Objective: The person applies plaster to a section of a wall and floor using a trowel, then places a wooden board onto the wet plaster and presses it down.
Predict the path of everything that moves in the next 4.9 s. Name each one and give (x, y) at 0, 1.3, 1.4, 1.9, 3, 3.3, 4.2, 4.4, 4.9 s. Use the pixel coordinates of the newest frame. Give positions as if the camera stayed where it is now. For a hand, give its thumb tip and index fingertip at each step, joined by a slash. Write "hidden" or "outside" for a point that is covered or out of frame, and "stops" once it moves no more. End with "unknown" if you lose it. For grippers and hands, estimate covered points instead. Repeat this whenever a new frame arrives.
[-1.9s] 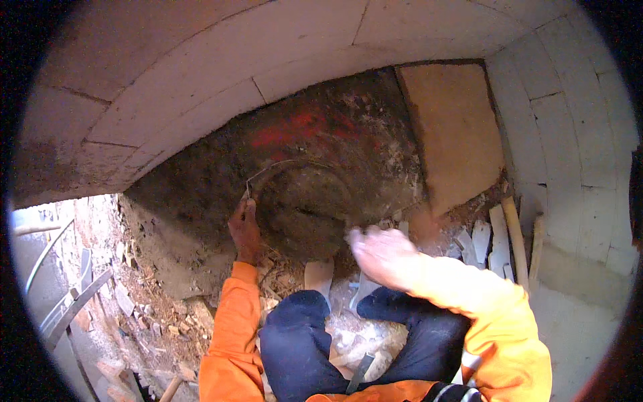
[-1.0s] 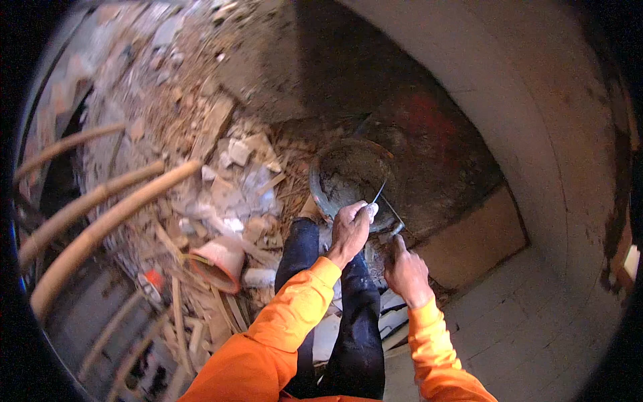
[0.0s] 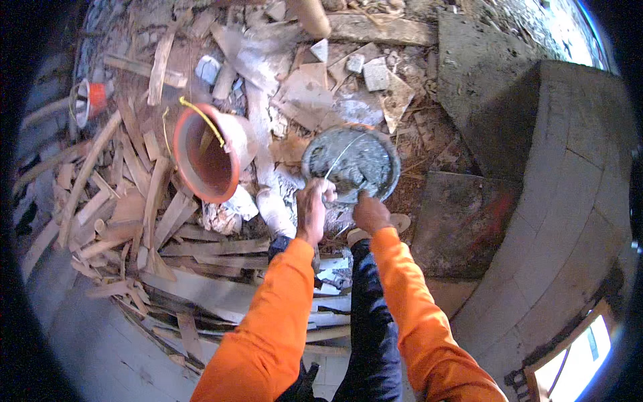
trowel with wooden handle: (362, 191) (344, 215) (344, 215) (344, 215) (341, 198) (350, 198) (353, 186) (352, 181) (336, 190)
left hand: (321, 181)/(331, 188) (198, 154)/(202, 152) (199, 154)/(204, 157) (327, 186)/(328, 180) (303, 183)/(295, 173) (296, 174)/(293, 170) (300, 174)/(300, 180) (298, 172)/(299, 177) (302, 178)/(302, 179)
right hand: (360, 208)/(365, 197) (211, 145)/(207, 149) (211, 156)/(204, 162) (359, 183)/(351, 179) (333, 215)/(346, 204) (381, 251)/(373, 226) (363, 230)/(364, 207) (360, 222)/(362, 206) (343, 232)/(348, 216)

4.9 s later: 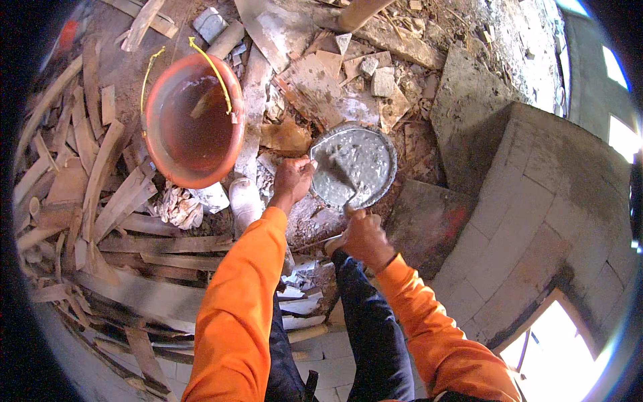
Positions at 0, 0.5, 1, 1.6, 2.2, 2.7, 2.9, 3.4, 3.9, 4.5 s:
trowel with wooden handle: (347, 183) (338, 189) (374, 147) (364, 173) (364, 171) (363, 184) (354, 182) (357, 184) (357, 202) (371, 204)
right hand: (348, 227)/(354, 212) (343, 235)/(349, 220) (399, 164)/(401, 158) (374, 212)/(373, 199) (366, 216)/(368, 203) (365, 221)/(365, 210) (359, 225)/(365, 219) (360, 226)/(360, 211) (355, 236)/(353, 231) (394, 235)/(380, 230)

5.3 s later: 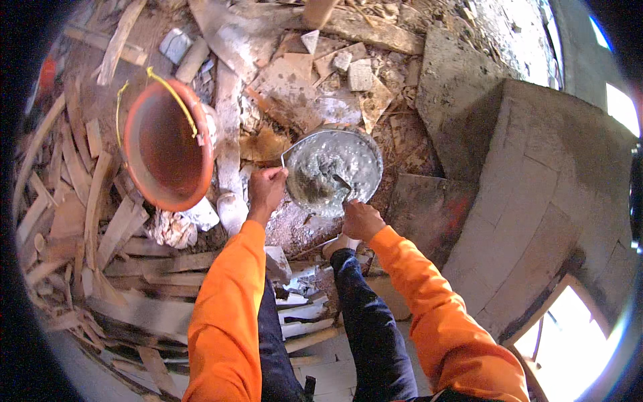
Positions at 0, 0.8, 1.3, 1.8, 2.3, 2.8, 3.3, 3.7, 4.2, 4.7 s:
mortar bucket with wire handle: (334, 171) (316, 172) (324, 172) (323, 174) (320, 175) (327, 172) (328, 173) (329, 171) (331, 170) (321, 173)
trowel with wooden handle: (343, 186) (310, 188) (338, 151) (328, 173) (320, 188) (343, 163) (347, 192) (340, 195) (329, 189) (322, 191)
left hand: (286, 172)/(283, 171) (264, 176)/(262, 175) (276, 172)/(275, 173) (273, 176)/(271, 174) (271, 174)/(270, 174) (277, 175)/(276, 175) (279, 170)/(278, 172) (280, 172)/(276, 174) (282, 170)/(280, 172) (272, 174)/(270, 177)
right hand: (349, 221)/(354, 214) (316, 231)/(318, 228) (359, 173)/(363, 171) (332, 211)/(334, 207) (329, 229)/(331, 218) (360, 190)/(361, 189) (351, 232)/(351, 226) (350, 222)/(352, 216) (341, 230)/(345, 219) (326, 233)/(331, 222)

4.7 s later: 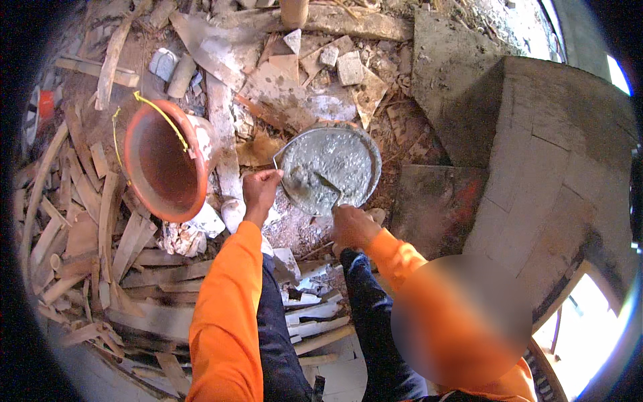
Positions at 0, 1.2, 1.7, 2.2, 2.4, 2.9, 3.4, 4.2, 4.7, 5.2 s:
mortar bucket with wire handle: (330, 169) (331, 168) (336, 168) (331, 170) (333, 171) (332, 167) (328, 170) (338, 168) (338, 168) (343, 167)
trowel with wooden handle: (331, 187) (322, 187) (321, 189) (336, 196) (327, 197) (321, 197) (375, 189) (344, 193) (554, 209) (370, 173)
left hand: (279, 172)/(278, 175) (280, 172)/(278, 172) (286, 170)/(284, 172) (282, 171)/(281, 172) (282, 172)/(282, 174) (282, 168)/(279, 170) (279, 171)/(278, 174) (265, 178)/(263, 174) (256, 192)/(255, 189) (293, 165)/(297, 169)
right hand: (336, 229)/(342, 218) (341, 226)/(347, 222) (337, 233)/(346, 221) (352, 247)/(356, 232) (322, 251)/(323, 247) (324, 242)/(328, 238) (380, 231)/(389, 222) (366, 238)/(371, 227) (534, 224)/(534, 217) (370, 207)/(373, 195)

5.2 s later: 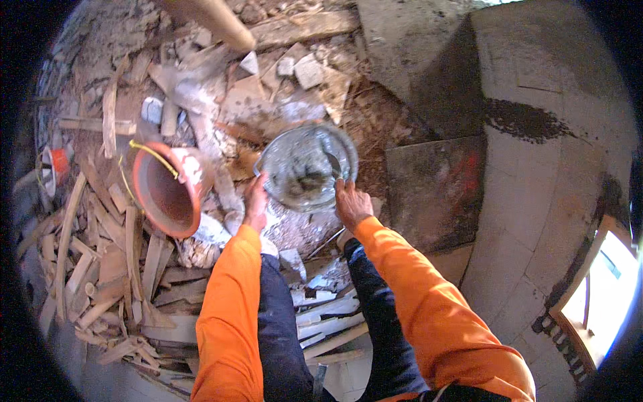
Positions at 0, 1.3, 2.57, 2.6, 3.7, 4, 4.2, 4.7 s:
mortar bucket with wire handle: (308, 168) (272, 175) (379, 121) (371, 122) (381, 103) (389, 93) stops
trowel with wooden handle: (335, 167) (435, 152) (398, 135) (395, 134) (371, 143) (386, 101) (464, 41) (399, 139)
left hand: (263, 176)/(270, 179) (222, 176)/(225, 176) (331, 134)/(332, 142) (320, 139)/(321, 143) (334, 104)/(329, 105) (296, 112)/(293, 116) (289, 119)/(281, 124) (312, 112)/(306, 119)
right hand: (341, 199)/(343, 187) (463, 210)/(463, 187) (421, 178)/(424, 163) (426, 180)/(427, 163) (384, 177)/(390, 168) (423, 152)/(427, 134) (499, 80)/(486, 78) (417, 172)/(418, 155)

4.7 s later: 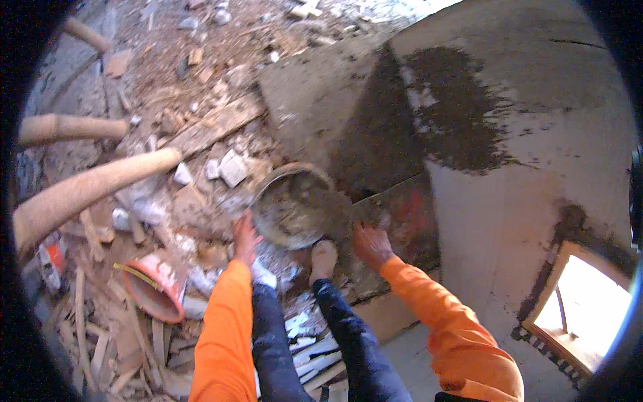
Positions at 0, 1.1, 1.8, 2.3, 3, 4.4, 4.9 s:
mortar bucket with wire handle: (294, 205) (294, 205) (294, 205) (294, 205) (285, 202) (271, 211) (271, 211)
trowel with wooden handle: (334, 213) (490, 64) (309, 218) (433, 140) (306, 207) (353, 221) (292, 221)
left hand: (246, 214)/(248, 212) (213, 227)/(221, 224) (246, 210)/(254, 211) (210, 253)/(217, 249) (255, 212)/(261, 209) (228, 275)/(228, 269) (194, 337)/(196, 333)
right hand: (354, 241)/(354, 224) (498, 104)/(495, 104) (325, 251)/(332, 238) (523, 210)/(499, 199) (317, 232)/(320, 217) (412, 252)/(413, 234) (303, 256)/(311, 247)

